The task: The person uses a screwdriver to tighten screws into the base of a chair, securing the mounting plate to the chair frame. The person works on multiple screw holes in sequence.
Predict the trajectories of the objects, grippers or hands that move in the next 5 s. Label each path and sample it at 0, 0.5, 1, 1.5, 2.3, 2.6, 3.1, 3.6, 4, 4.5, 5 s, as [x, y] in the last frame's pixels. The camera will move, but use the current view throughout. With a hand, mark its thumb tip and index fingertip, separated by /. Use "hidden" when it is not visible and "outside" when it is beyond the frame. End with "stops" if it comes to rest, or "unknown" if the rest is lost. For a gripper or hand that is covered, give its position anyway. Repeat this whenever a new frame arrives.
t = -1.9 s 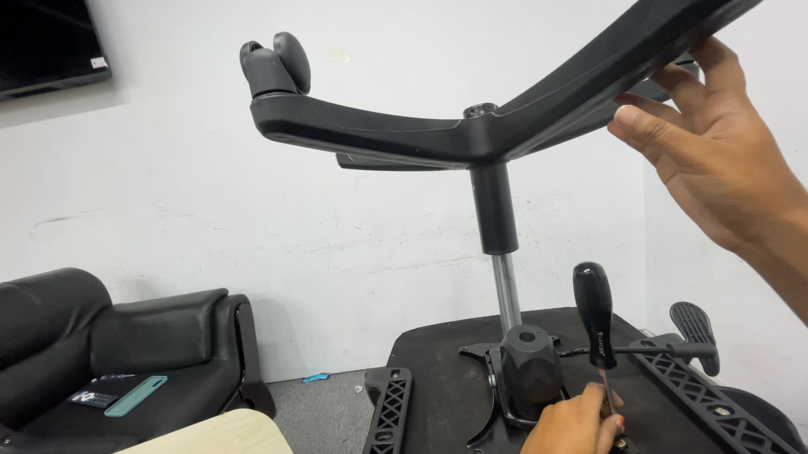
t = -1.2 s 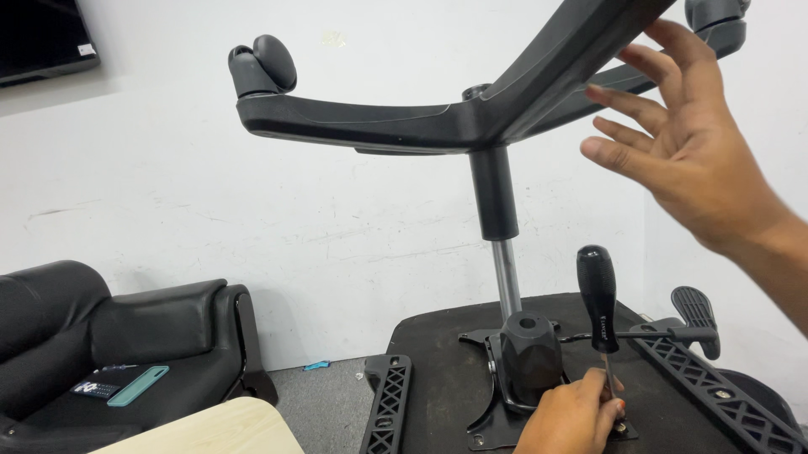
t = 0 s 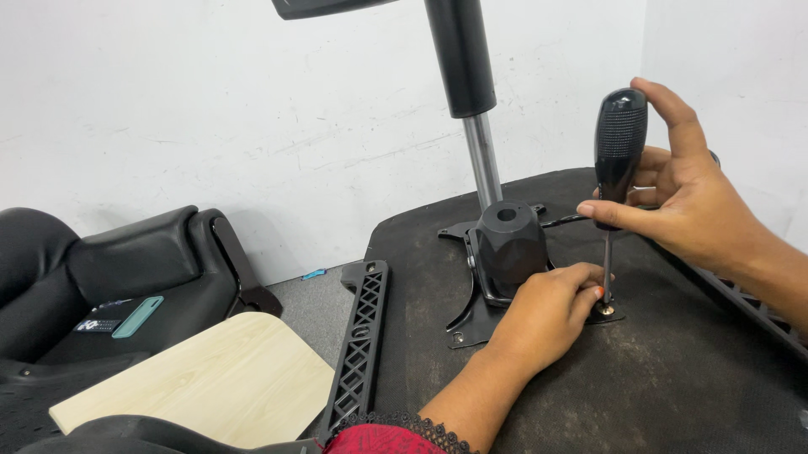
black-handled screwdriver: [614, 195] [599, 194] [616, 191] [622, 185] [608, 181] [598, 175] [594, 171] [596, 174] [600, 175] [611, 175] [609, 173]
small black screw: [607, 303] [608, 304] [607, 303] [609, 304] [596, 294] [592, 283] [584, 271] [585, 272] [587, 275] stops
left hand: [599, 290]/[604, 280] [592, 287]/[604, 281] [598, 291]/[605, 277] [600, 293]/[605, 278] [588, 286]/[595, 273] [584, 275]/[591, 266] [578, 265]/[584, 257] [579, 266]/[585, 259] [580, 268]/[587, 261] stops
right hand: [596, 215]/[635, 87] [584, 211]/[623, 84] [586, 200]/[651, 63] [616, 187]/[638, 73] [597, 187]/[631, 78] [599, 181]/[615, 79] [585, 185]/[607, 93] [589, 180]/[616, 90] [594, 186]/[621, 92] [593, 193]/[634, 84] [600, 189]/[633, 79]

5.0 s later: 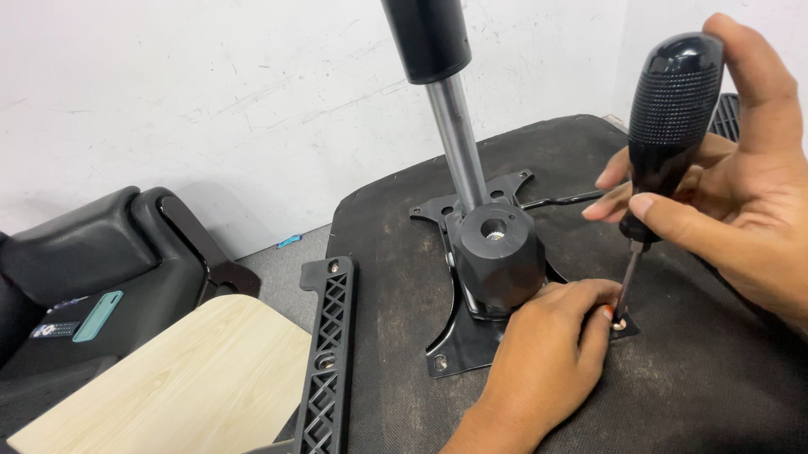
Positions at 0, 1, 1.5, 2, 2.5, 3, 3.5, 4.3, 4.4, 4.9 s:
black-handled screwdriver: [655, 180] [641, 204] [610, 220] [641, 206] [661, 206] [651, 206] [630, 215] [650, 194] [650, 204] [666, 195]
small black screw: [617, 319] [644, 354] [644, 363] [647, 360] [648, 368] [647, 359] [651, 368] [652, 345] [655, 362] [658, 355]
left hand: [610, 312]/[619, 298] [626, 349]/[640, 327] [638, 348]/[635, 308] [601, 336]/[641, 298] [612, 335]/[640, 304] [619, 336]/[641, 311] [622, 338]/[640, 313] [629, 333]/[644, 302] [630, 336]/[647, 303] [643, 338]/[651, 307]
right hand: [638, 198]/[703, 31] [624, 206]/[673, 46] [586, 242]/[621, 83] [618, 217]/[661, 43] [645, 190]/[676, 36] [617, 220]/[677, 37] [617, 226]/[627, 57] [634, 208]/[657, 32] [641, 217]/[638, 40] [628, 201]/[680, 20]

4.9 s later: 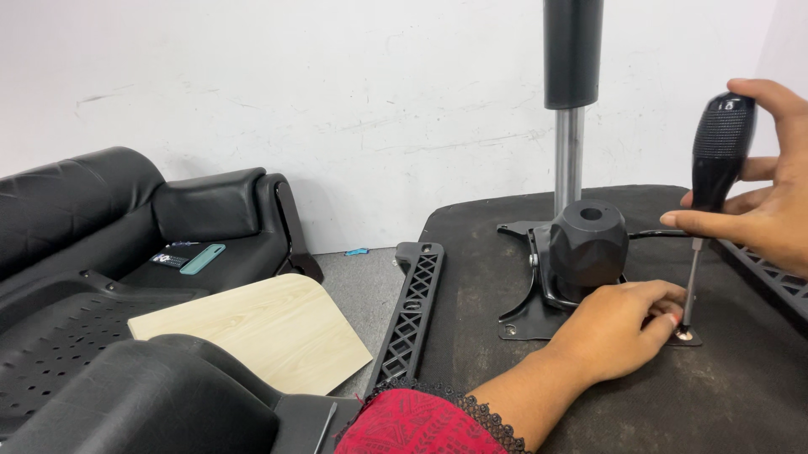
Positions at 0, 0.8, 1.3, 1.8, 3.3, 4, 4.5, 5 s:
left hand: [674, 316]/[684, 301] [685, 330]/[676, 298] [687, 333]/[682, 298] [691, 336]/[675, 302] [688, 333]/[674, 279] [686, 328]/[675, 275] [682, 320]/[676, 275] [682, 322]/[674, 295]
right hand: [678, 210]/[733, 83] [674, 212]/[727, 86] [684, 199]/[754, 82] [717, 192]/[756, 89] [675, 202]/[721, 113] [680, 198]/[739, 110] [674, 204]/[699, 161] [671, 212]/[736, 88]

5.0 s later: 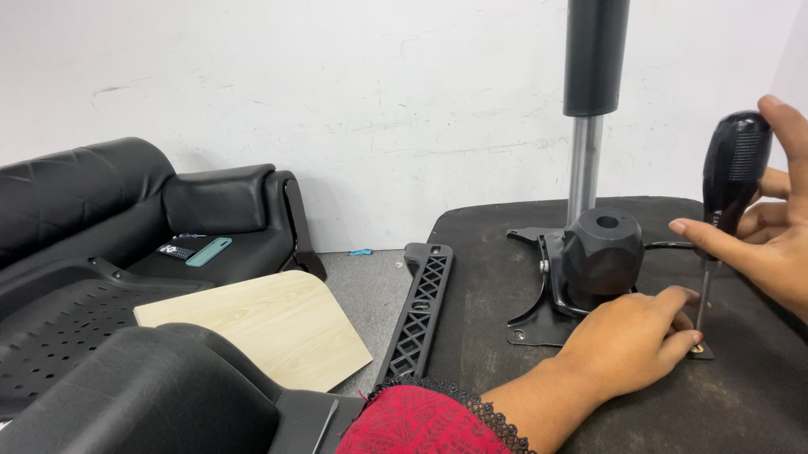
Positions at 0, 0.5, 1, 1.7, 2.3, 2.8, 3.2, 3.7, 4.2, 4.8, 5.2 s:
left hand: [697, 337]/[689, 310] [695, 339]/[695, 285] [692, 337]/[692, 280] [690, 334]/[694, 283] [694, 336]/[698, 288] [693, 336]/[695, 292] [690, 336]/[688, 286] [691, 337]/[692, 293] [691, 340]/[691, 294] [694, 328]/[685, 296] [688, 312]/[692, 280]
right hand: [691, 226]/[766, 103] [721, 212]/[758, 108] [693, 215]/[765, 98] [715, 205]/[771, 106] [693, 218]/[758, 102] [730, 208]/[759, 105] [695, 212]/[741, 114] [695, 224]/[756, 108] [699, 219]/[744, 110] [709, 204]/[759, 106] [700, 209]/[739, 111]

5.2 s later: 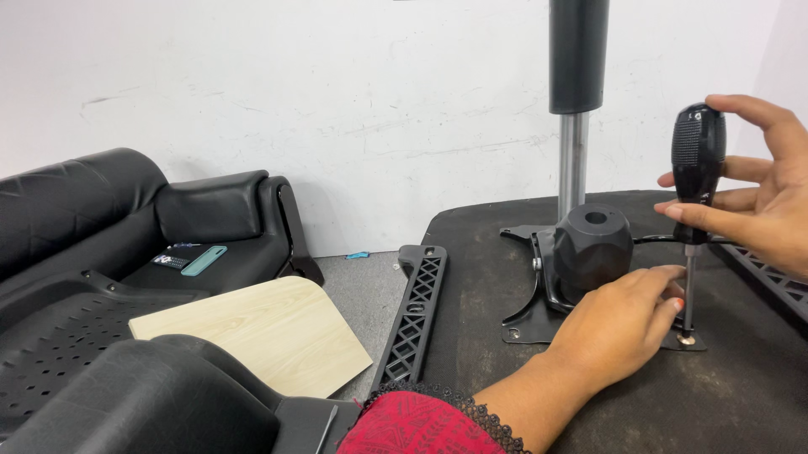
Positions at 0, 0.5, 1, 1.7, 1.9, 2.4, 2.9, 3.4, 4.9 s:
black-handled screwdriver: [693, 208] [718, 206] [695, 207] [717, 205] [687, 206] [694, 207] [679, 207] [670, 210] [699, 209]
left hand: [677, 303]/[680, 271] [680, 308]/[682, 287] [665, 305]/[677, 292] [667, 316]/[679, 296] [661, 321]/[675, 292] [661, 322]/[673, 288] [658, 320]/[669, 285] [660, 321]/[666, 280] [661, 321]/[677, 285]
right hand: [685, 201]/[718, 102] [701, 194]/[745, 89] [686, 212]/[721, 86] [694, 196]/[737, 84] [694, 204]/[727, 94] [669, 223]/[736, 103] [652, 204]/[710, 106] [662, 190]/[671, 103] [663, 220]/[729, 98]

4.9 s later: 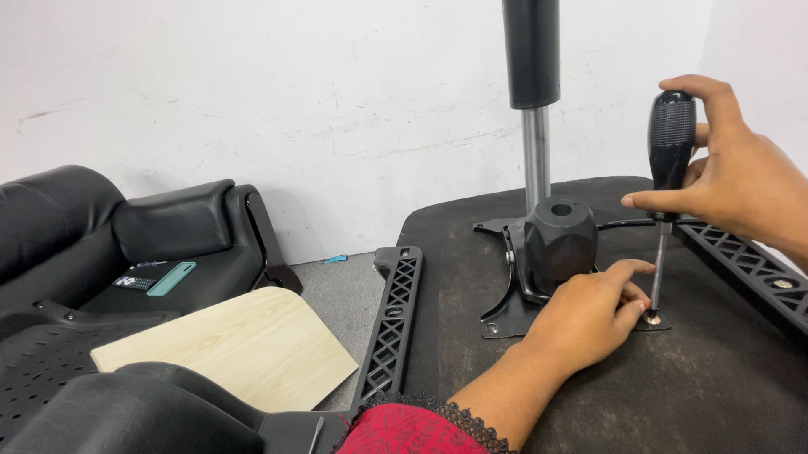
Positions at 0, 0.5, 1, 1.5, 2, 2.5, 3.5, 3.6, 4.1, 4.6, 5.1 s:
black-handled screwdriver: [667, 193] [642, 195] [638, 196] [631, 194] [638, 202] [645, 200] [642, 200] [646, 203] [633, 201] [649, 199] [646, 199]
small black screw: [653, 313] [648, 312] [637, 312] [634, 310] [639, 317] [641, 317] stops
left hand: [638, 305]/[651, 269] [637, 305]/[643, 273] [632, 318]/[633, 281] [623, 312]/[626, 273] [624, 305]/[633, 267] [617, 306]/[636, 275] [617, 305]/[636, 273] [617, 305]/[636, 273] [619, 304]/[634, 274] [622, 307]/[639, 274] [623, 310]/[639, 274]
right hand: [634, 205]/[689, 83] [626, 189]/[637, 89] [606, 198]/[647, 90] [617, 191]/[636, 92] [604, 214]/[649, 96] [632, 209]/[665, 100] [613, 213]/[640, 96] [618, 214]/[653, 103] [625, 201]/[628, 99] [620, 209]/[669, 95] [621, 205]/[670, 94]

